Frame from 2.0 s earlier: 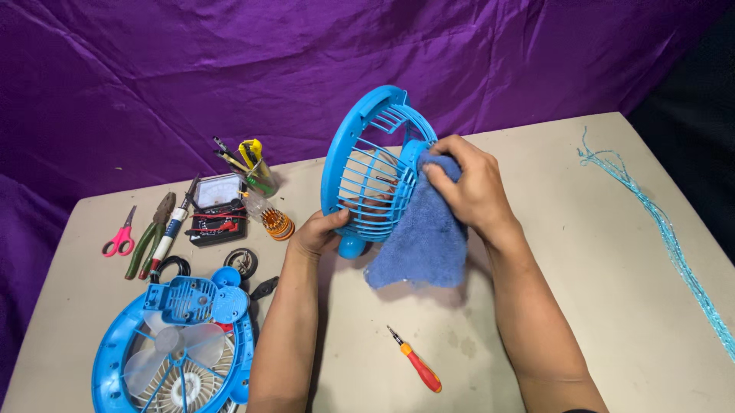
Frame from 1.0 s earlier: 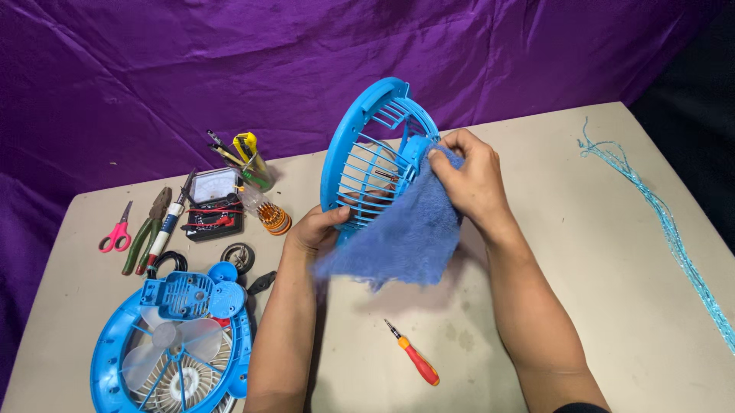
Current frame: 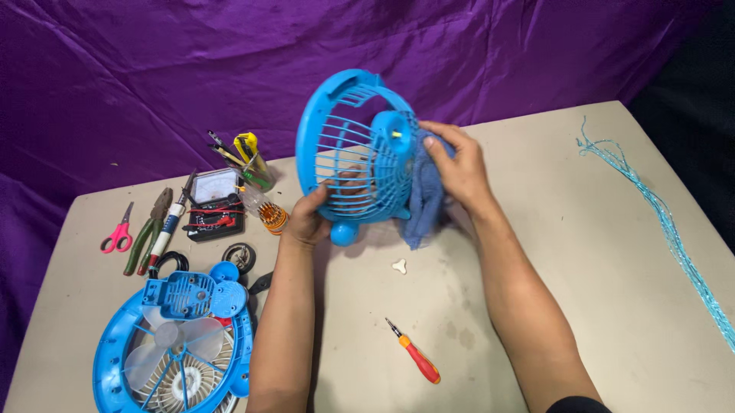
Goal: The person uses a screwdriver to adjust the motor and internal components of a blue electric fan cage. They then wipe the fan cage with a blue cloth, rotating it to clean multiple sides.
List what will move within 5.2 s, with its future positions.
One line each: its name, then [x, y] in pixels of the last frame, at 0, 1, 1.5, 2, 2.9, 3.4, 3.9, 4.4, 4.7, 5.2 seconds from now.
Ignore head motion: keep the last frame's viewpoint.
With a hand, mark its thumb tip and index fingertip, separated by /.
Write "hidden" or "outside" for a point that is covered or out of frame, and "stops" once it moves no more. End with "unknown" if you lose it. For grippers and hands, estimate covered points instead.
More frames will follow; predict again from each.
blue fan cage: [358, 151] [333, 155] [337, 152] [334, 154] [343, 149] [348, 153] [349, 145] [347, 143] [341, 154] [336, 147]
blue cloth: [426, 192] [379, 203] [379, 204] [383, 208] [390, 225] [392, 210] [428, 208] [421, 204] [374, 184] [421, 207]
left hand: [322, 188]/[356, 174] [293, 178]/[332, 161] [298, 180]/[339, 161] [295, 175]/[333, 157] [313, 167]/[349, 145] [341, 168]/[367, 143] [329, 170]/[370, 143] [323, 168]/[366, 141] [317, 167]/[360, 139] [301, 163]/[341, 132]
right hand: [427, 141]/[421, 124] [372, 156]/[368, 141] [373, 161]/[371, 150] [377, 164]/[377, 156] [383, 169]/[381, 157] [382, 186]/[372, 168] [355, 205]/[344, 188] [350, 212]/[339, 197] [378, 190]/[369, 172] [358, 208]/[346, 193]

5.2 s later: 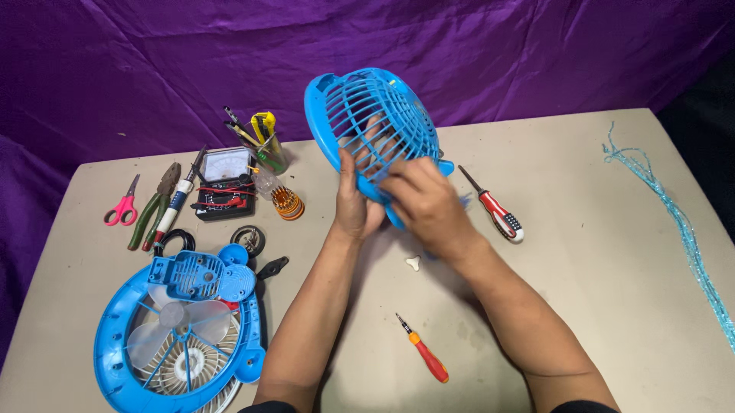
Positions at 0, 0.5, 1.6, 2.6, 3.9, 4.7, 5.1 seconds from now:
blue cloth: [462, 204] [422, 247] [416, 213] [430, 209] [410, 232] [439, 227] [435, 237]
left hand: [338, 149]/[378, 120] [353, 150]/[368, 122] [343, 157]/[359, 126] [340, 160]/[355, 127] [338, 159]/[354, 128] [335, 164]/[351, 133] [324, 168]/[345, 138]
right hand: [393, 200]/[384, 184] [400, 194]/[392, 178] [424, 170]/[425, 156] [445, 163]/[451, 157] [409, 203]/[415, 195] [438, 189]/[438, 179] [428, 192]/[436, 184]

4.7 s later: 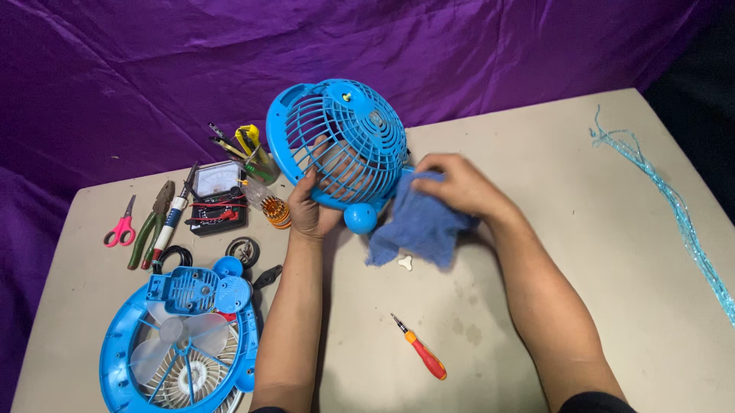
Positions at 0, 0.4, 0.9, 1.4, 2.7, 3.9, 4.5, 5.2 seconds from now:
blue fan cage: [338, 147] [339, 147] [345, 161] [343, 163] [341, 167] [362, 240] stops
blue cloth: [419, 225] [414, 235] [429, 232] [422, 210] [418, 209] [448, 284] [451, 268] [447, 236]
left hand: [308, 172]/[323, 140] [299, 177]/[319, 145] [296, 179]/[316, 153] [297, 180]/[319, 154] [296, 182]/[331, 160] [307, 255]/[350, 235] [307, 253]/[345, 230] [305, 252]/[343, 231]
right hand: [414, 188]/[414, 177] [403, 191]/[411, 182] [419, 193]/[419, 173] [421, 173]/[415, 160] [414, 161]/[413, 152] [438, 242]/[435, 230] [432, 222]/[426, 213] [419, 189]/[413, 180]

